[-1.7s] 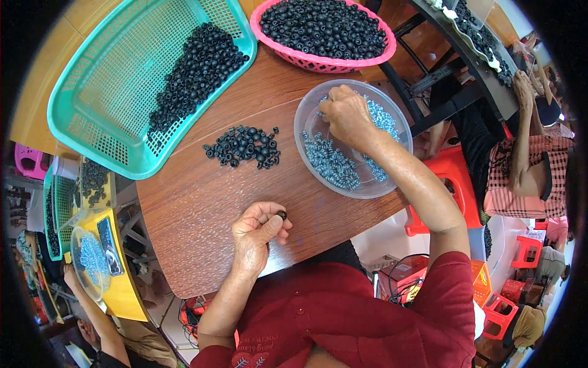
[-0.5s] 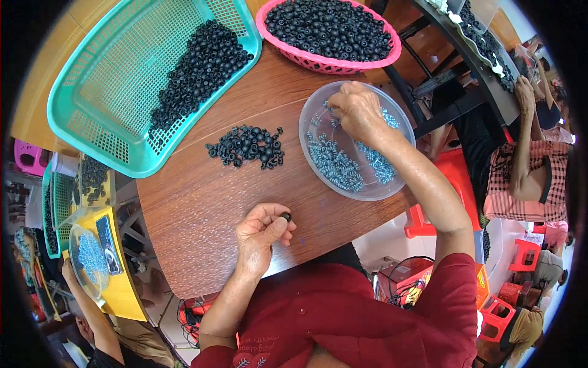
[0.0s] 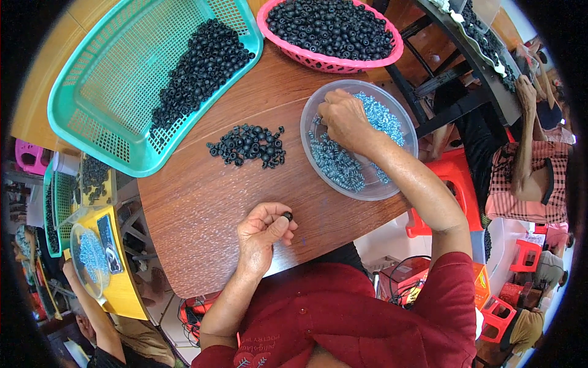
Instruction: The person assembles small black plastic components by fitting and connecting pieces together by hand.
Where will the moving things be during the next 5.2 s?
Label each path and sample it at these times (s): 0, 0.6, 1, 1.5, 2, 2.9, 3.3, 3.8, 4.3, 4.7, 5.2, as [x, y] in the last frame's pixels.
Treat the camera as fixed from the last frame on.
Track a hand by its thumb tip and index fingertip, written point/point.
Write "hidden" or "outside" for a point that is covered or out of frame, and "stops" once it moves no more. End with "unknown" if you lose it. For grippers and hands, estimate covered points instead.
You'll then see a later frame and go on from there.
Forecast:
round black plastic piece: [288, 216] [287, 216] [287, 217] [287, 216] [286, 217] [287, 217] [286, 217] [286, 218] [285, 221] [289, 228] [272, 222]
left hand: [284, 219]/[285, 212] [284, 219]/[285, 212] [284, 218]/[286, 212] [285, 219]/[286, 211] [283, 219]/[285, 212] [284, 220]/[285, 213] [284, 219]/[285, 212] [283, 221]/[285, 213] [282, 226]/[283, 214] [289, 234]/[286, 222] [267, 226]/[271, 216]
right hand: [326, 121]/[325, 117] [340, 123]/[338, 120] [345, 121]/[342, 118] [333, 126]/[321, 119] [333, 149]/[318, 141] [343, 113]/[330, 106] [356, 131]/[348, 125] [354, 149]/[350, 146] [308, 224]/[311, 219] [298, 232]/[301, 229] [285, 195]/[292, 195]

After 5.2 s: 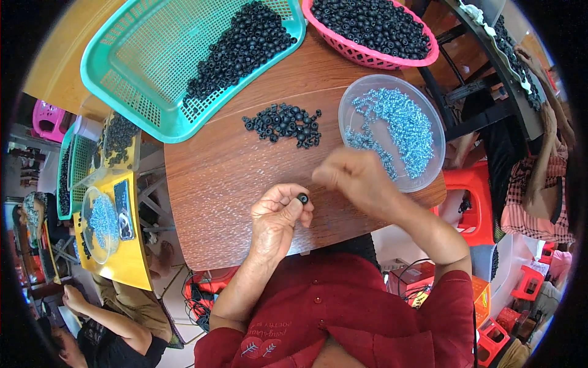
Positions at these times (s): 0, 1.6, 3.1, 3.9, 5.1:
round black plastic piece: [302, 199] [303, 187] [320, 192] [315, 194] hidden
left hand: [298, 202]/[302, 193] [298, 190]/[299, 181] [309, 186]/[312, 187] [308, 193]/[315, 196] [279, 155]/[275, 145]
right hand: [320, 172]/[326, 174] [312, 193]/[309, 182] [317, 203]/[320, 183] [318, 207]/[318, 185] [373, 55]/[372, 42]

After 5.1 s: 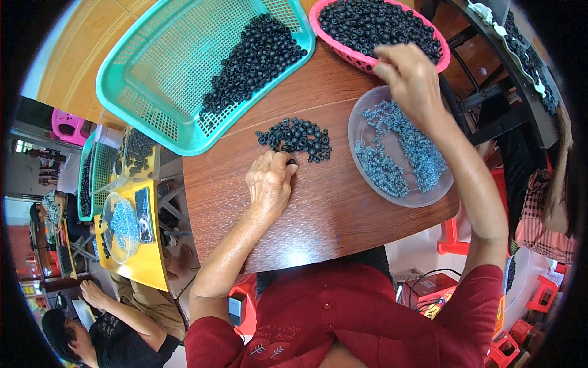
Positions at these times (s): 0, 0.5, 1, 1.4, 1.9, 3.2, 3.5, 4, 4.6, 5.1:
round black plastic piece: [291, 163] [313, 193] [311, 192] [320, 194] [319, 196] [320, 197] [320, 198] [319, 205] [301, 204] [287, 203]
left hand: [292, 169]/[288, 159] [305, 195]/[311, 187] [303, 193]/[310, 186] [313, 194]/[318, 181] [308, 194]/[318, 195] [315, 198]/[320, 194] [316, 198]/[322, 195] [314, 208]/[318, 197] [302, 207]/[305, 198] [281, 207]/[285, 199]
right hand: [380, 67]/[379, 54] [326, 196]/[319, 187] [326, 195]/[321, 187] [328, 193]/[333, 192] [325, 190]/[332, 190] [388, 139]/[385, 133] [391, 143]/[388, 138] [331, 209]/[324, 198] [322, 219]/[305, 201] [284, 161]/[279, 157]

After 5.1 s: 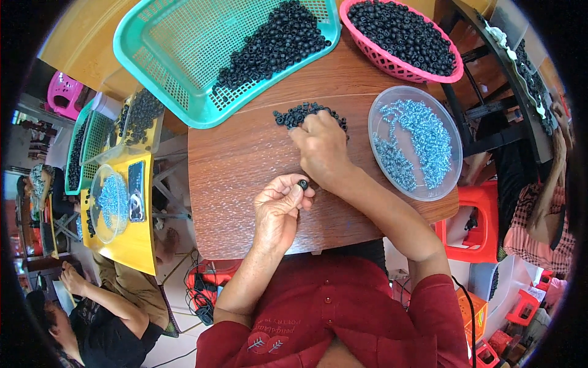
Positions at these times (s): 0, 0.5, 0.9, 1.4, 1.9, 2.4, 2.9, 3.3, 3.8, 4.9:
round black plastic piece: [303, 185] [296, 181] [302, 182] [318, 185] [320, 187] [320, 184] [329, 188] [328, 189] [336, 189] hidden
left hand: [298, 188]/[301, 180] [291, 184]/[296, 178] [298, 186]/[300, 178] [317, 190]/[314, 179] [319, 190]/[316, 180] [317, 189]/[317, 179] [324, 189]/[327, 183] [322, 185]/[324, 184] [329, 190]/[335, 195] [303, 141]/[304, 124]
right hand: [301, 143]/[297, 138] [286, 146]/[290, 139] [312, 159]/[313, 155] [328, 177]/[326, 179] [328, 180]/[328, 182] [329, 187]/[333, 180] [334, 202]/[338, 189] [335, 203]/[340, 183] [333, 203]/[342, 187] [428, 36]/[433, 28]

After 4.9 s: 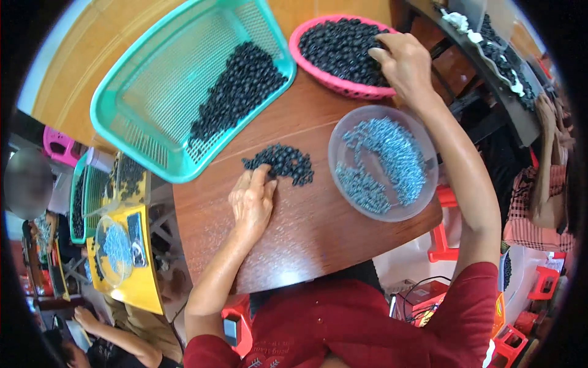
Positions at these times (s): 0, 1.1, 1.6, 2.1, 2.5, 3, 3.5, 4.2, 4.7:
round black plastic piece: hidden [294, 210] [301, 223] [304, 224] [301, 222] [302, 221] [303, 221] [303, 229] [287, 225]
left hand: [271, 184]/[269, 168] [285, 212]/[293, 203] [300, 225]/[304, 215] [302, 224]/[306, 218] [299, 222]/[303, 216] [300, 222]/[303, 216] [300, 222]/[304, 215] [302, 234]/[300, 224] [285, 228]/[286, 219]
right hand: [374, 51]/[378, 41] [304, 216]/[300, 207] [342, 201]/[337, 194] [374, 161]/[366, 154] [362, 158]/[358, 155] [357, 157]/[355, 153] [352, 169]/[352, 166] [309, 231]/[312, 226] [292, 208]/[297, 205]

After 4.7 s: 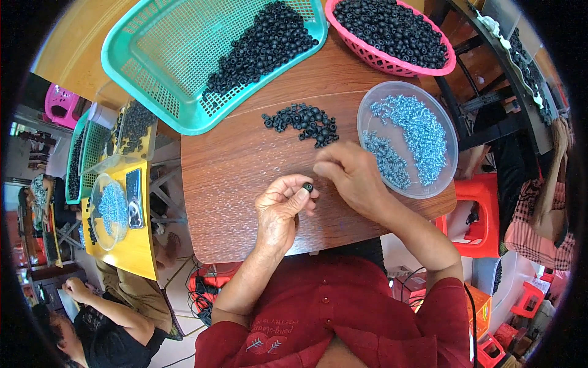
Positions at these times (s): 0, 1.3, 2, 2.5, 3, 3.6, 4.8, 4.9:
round black plastic piece: [308, 188] [307, 183] [309, 185] [317, 186] [318, 186] [321, 190] hidden hidden
left hand: [306, 190]/[307, 181] [304, 188]/[305, 176] [306, 190]/[307, 180] [315, 191]/[316, 183] [310, 186]/[310, 181] [312, 188]/[323, 195] [286, 133]/[286, 114] [287, 131]/[289, 116]
right hand: [317, 170]/[322, 167] [319, 184]/[318, 181] [320, 190]/[318, 181] [326, 196]/[321, 181] [320, 202]/[323, 183] [321, 205]/[331, 194] [405, 28]/[416, 30] [404, 29]/[418, 32]

